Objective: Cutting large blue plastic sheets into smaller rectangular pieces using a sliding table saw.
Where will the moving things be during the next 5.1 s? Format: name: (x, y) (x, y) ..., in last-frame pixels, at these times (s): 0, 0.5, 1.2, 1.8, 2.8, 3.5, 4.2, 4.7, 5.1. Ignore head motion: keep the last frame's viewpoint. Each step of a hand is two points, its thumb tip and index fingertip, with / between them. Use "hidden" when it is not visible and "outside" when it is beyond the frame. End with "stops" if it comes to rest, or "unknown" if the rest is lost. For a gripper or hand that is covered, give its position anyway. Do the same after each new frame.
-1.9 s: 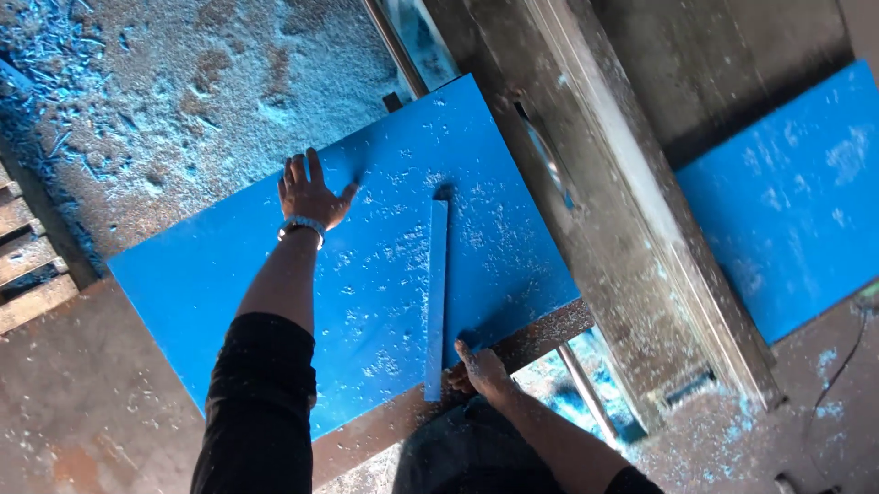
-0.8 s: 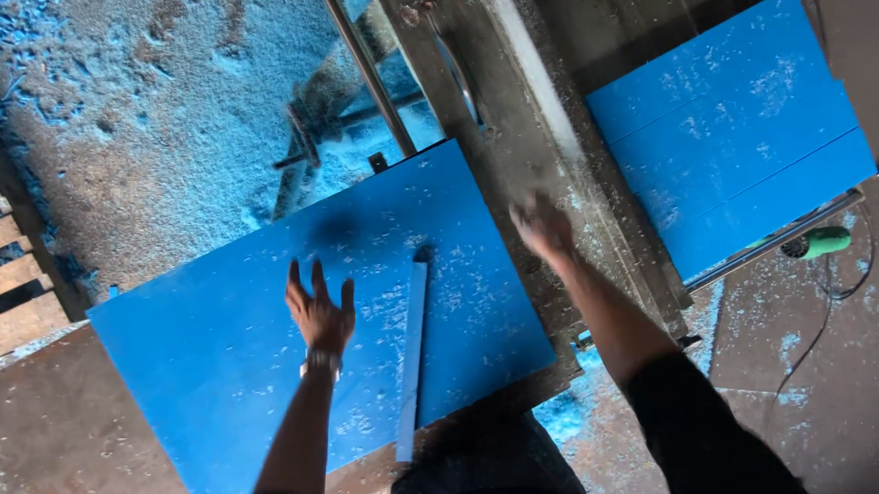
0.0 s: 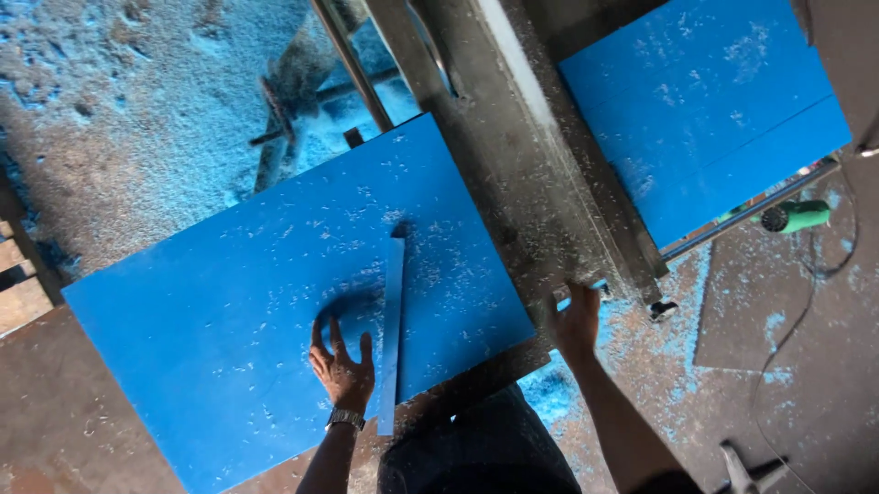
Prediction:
large blue plastic sheet: (305, 305) (305, 305) (333, 240) (347, 272) (374, 264) (409, 235) (393, 258) (398, 256) (398, 252)
thin blue push stick: (391, 336) (391, 336) (391, 336) (391, 336) (391, 336) (496, 267) (613, 345) (644, 369) (642, 368)
rusty metal sliding saw table: (69, 412) (69, 412) (69, 412) (69, 412) (69, 412) (69, 412) (69, 412) (69, 412) (146, 392)
left hand: (367, 335)/(333, 318) (356, 360)/(336, 329) (220, 298)/(185, 293) (233, 336)/(212, 342) (239, 340)/(226, 349) (347, 317)/(320, 300) (448, 334)/(405, 291) (441, 334)/(410, 289) (439, 336)/(410, 285)
right hand: (550, 294)/(568, 280) (534, 206)/(570, 180) (525, 294)/(531, 331) (544, 312)/(549, 334) (547, 299)/(545, 325) (484, 319)/(516, 314) (635, 404)/(640, 410) (659, 419)/(675, 430) (655, 420)/(673, 435)

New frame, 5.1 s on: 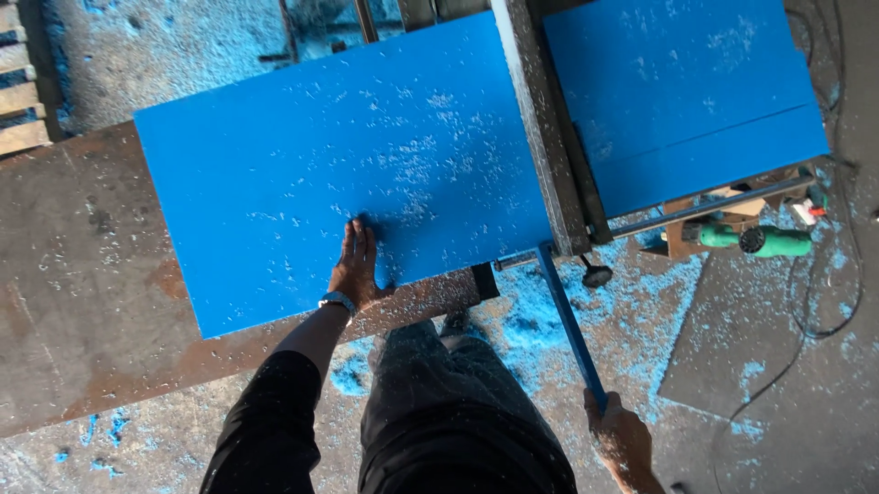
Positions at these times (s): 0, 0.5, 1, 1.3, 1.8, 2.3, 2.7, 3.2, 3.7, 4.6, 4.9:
large blue plastic sheet: (346, 176) (341, 172) (338, 165) (335, 161) (327, 141) (314, 77) (306, 62) (287, 6) outside outside outside
thin blue push stick: (573, 331) (568, 328) (565, 323) (561, 318) (555, 294) (539, 238) (537, 209) (518, 149) (487, 100) outside outside
rusty metal sliding saw table: (89, 268) (76, 273) (71, 264) (66, 264) (64, 245) (52, 191) (40, 181) (29, 124) (9, 91) outside outside
left hand: (392, 286)/(368, 228) (387, 284)/(363, 226) (381, 279)/(358, 221) (380, 276)/(354, 217) (376, 259)/(349, 196) (362, 208)/(331, 139) (356, 187)/(324, 117) (344, 136)/(310, 61) (320, 98)/(284, 20) (255, 11)/outside outside
right hand: (588, 397)/(606, 417) (584, 393)/(601, 412) (577, 391)/(593, 410) (576, 385)/(592, 402) (569, 362)/(585, 380) (550, 306)/(569, 324) (550, 278)/(569, 294) (533, 218)/(554, 236) (502, 173)/(524, 191) (347, 27)/(360, 38) outside

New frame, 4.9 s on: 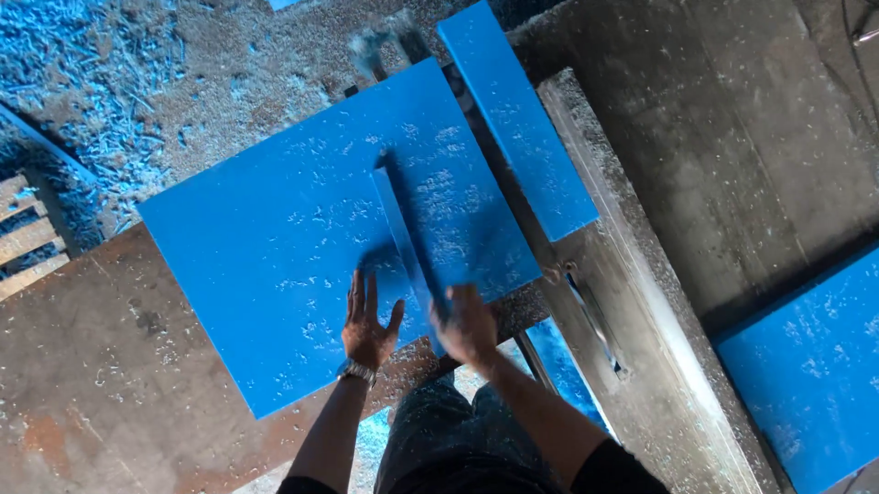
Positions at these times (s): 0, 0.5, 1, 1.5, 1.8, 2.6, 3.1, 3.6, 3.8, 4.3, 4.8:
large blue plastic sheet: (341, 240) (352, 227) (352, 227) (352, 227) (352, 227) (352, 227) (352, 227) (338, 260) (336, 264) (346, 274) (383, 331)
thin blue push stick: (409, 261) (392, 258) stops
rectangular blue plastic strip: (518, 121) (515, 129) (541, 53) (821, 239) (793, 258) (781, 299) stops
rusty metal sliding saw table: (124, 370) (110, 388) (110, 388) (110, 388) (110, 388) (110, 388) (110, 388) (110, 388) (114, 397) (121, 399) (151, 443)
left hand: (403, 304)/(374, 275) (429, 284)/(379, 225) (433, 281)/(380, 226) (417, 324)/(384, 278) (436, 333)/(406, 293) (461, 326)/(445, 296) (331, 311)/(297, 302) (276, 345)/(214, 348) (276, 346)/(221, 346) (350, 355)/(288, 330) (380, 403)/(318, 379)
right hand: (437, 306)/(452, 294) (496, 149)/(529, 82) (517, 56)/outside (811, 215)/(822, 218) (768, 229)/(834, 250) (759, 254)/(780, 252) (449, 236)/(486, 204) (453, 233)/(515, 204) (460, 248)/(516, 219) (441, 334)/(470, 281) (475, 396)/(501, 340)

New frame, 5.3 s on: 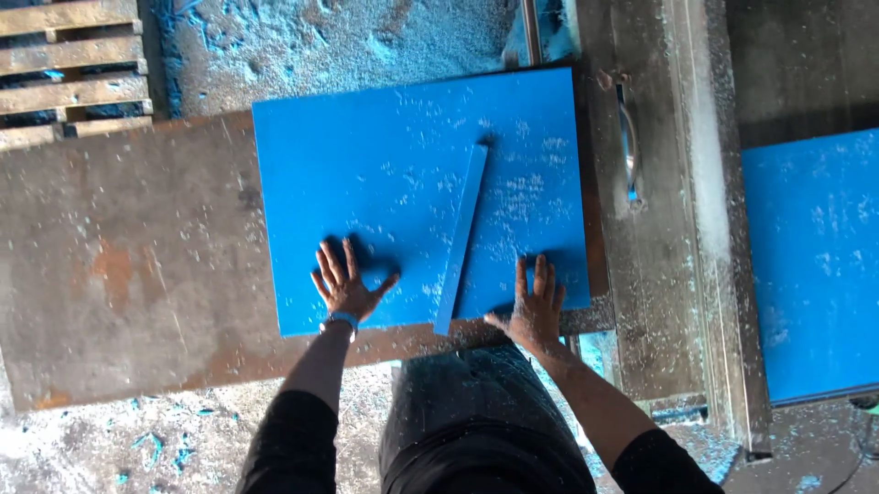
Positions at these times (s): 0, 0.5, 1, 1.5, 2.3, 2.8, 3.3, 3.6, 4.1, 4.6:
large blue plastic sheet: (423, 203) (440, 232) (466, 253) (453, 300) (513, 285) (511, 278) (516, 276) (509, 271) (577, 251) (528, 234)
thin blue push stick: (460, 239) (460, 239) (460, 239) (460, 239) (460, 239) (460, 239) (460, 239) (558, 309) (650, 321) (701, 425)
rusty metal sliding saw table: (172, 254) (191, 265) (213, 287) (226, 338) stops
left hand: (397, 273)/(345, 236) (410, 307)/(363, 265) (376, 281)/(332, 256) (335, 309)/(306, 314) (389, 302)/(351, 299) (384, 299)/(350, 297) (382, 308)/(349, 300) (417, 311)/(365, 301) (545, 344)/(549, 308) (525, 342)/(511, 292)
right hand: (484, 311)/(520, 258) (501, 350)/(539, 294) (522, 373)/(557, 316) (533, 414)/(552, 359) (601, 399)/(608, 338) (602, 395)/(611, 334) (603, 388)/(615, 330) (548, 365)/(576, 364) (648, 381)/(644, 398) outside

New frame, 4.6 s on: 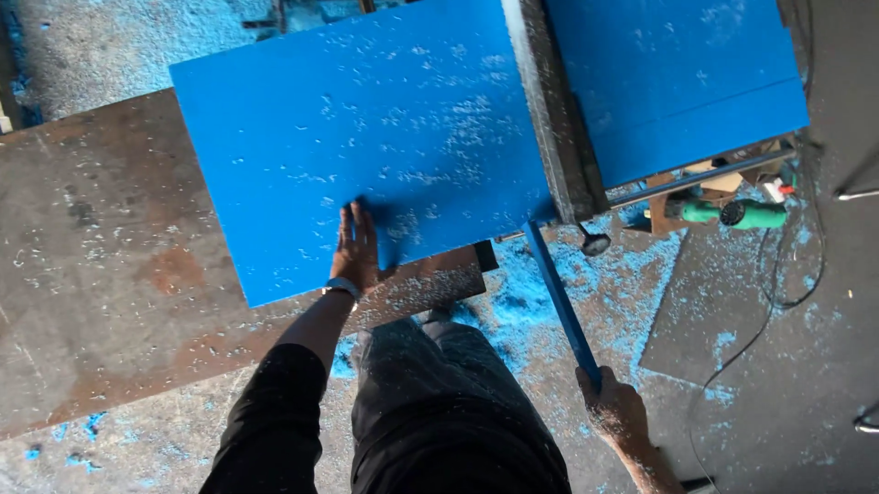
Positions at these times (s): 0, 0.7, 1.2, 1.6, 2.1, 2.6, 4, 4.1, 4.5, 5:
large blue plastic sheet: (368, 148) (379, 151) (374, 153) (369, 139) (347, 92) (326, 20) outside outside outside outside
thin blue push stick: (563, 307) (577, 316) (574, 312) (572, 302) (556, 256) (538, 198) (510, 84) (507, 77) (483, 22) outside
rusty metal sliding saw table: (103, 261) (90, 265) (77, 274) (71, 268) (46, 222) (19, 155) outside outside outside outside
left hand: (396, 263)/(366, 212) (397, 268)/(372, 218) (396, 269)/(367, 217) (391, 259)/(363, 209) (374, 219)/(344, 164) (354, 168)/(322, 103) (327, 86)/(286, 6) (324, 79)/outside (299, 39)/outside outside
right hand: (580, 375)/(594, 388) (590, 378)/(605, 397) (587, 376)/(602, 393) (586, 366)/(601, 384) (569, 324)/(584, 339) (550, 272)/(566, 287) (523, 161)/(545, 185) (520, 157)/(542, 179) (497, 104)/(524, 124) (461, 3)/(491, 25)

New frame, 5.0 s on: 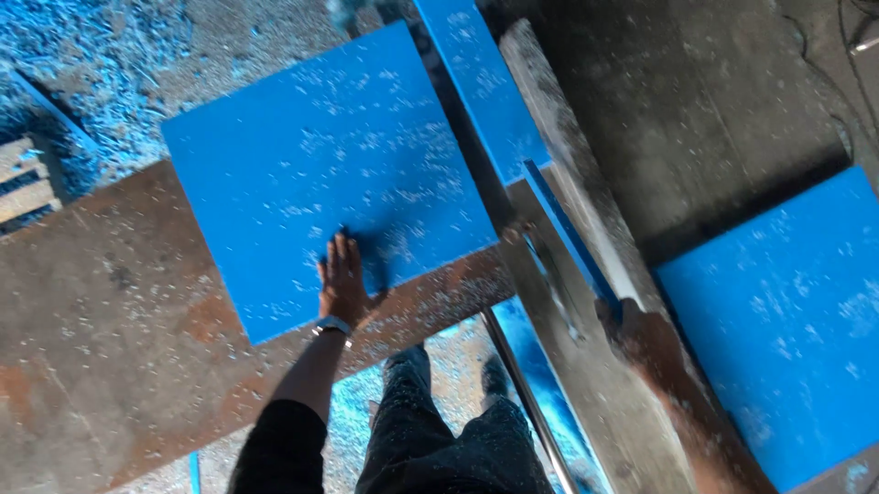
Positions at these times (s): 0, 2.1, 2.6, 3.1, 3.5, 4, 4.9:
large blue plastic sheet: (330, 181) (283, 154) (283, 154) (334, 150) (320, 169) (323, 214) (379, 306)
thin blue push stick: (574, 240) (344, 159) (344, 159) (344, 159) (344, 159) (344, 159) (441, 338)
rectangular blue plastic strip: (478, 71) (730, 165) (713, 169) (730, 166) stops
rusty metal sliding saw table: (117, 329) (397, 290) (397, 290) (397, 290) (71, 308) (69, 337) (121, 440)
left hand: (389, 292)/(354, 239) (309, 241)/(272, 199) unknown
right hand: (594, 313)/(623, 322) (713, 148)/(767, 165) (701, 153)/(764, 171) (679, 87)/(707, 79) (409, 149)/(446, 128) (402, 178)/(459, 166) (479, 402)/(490, 384)

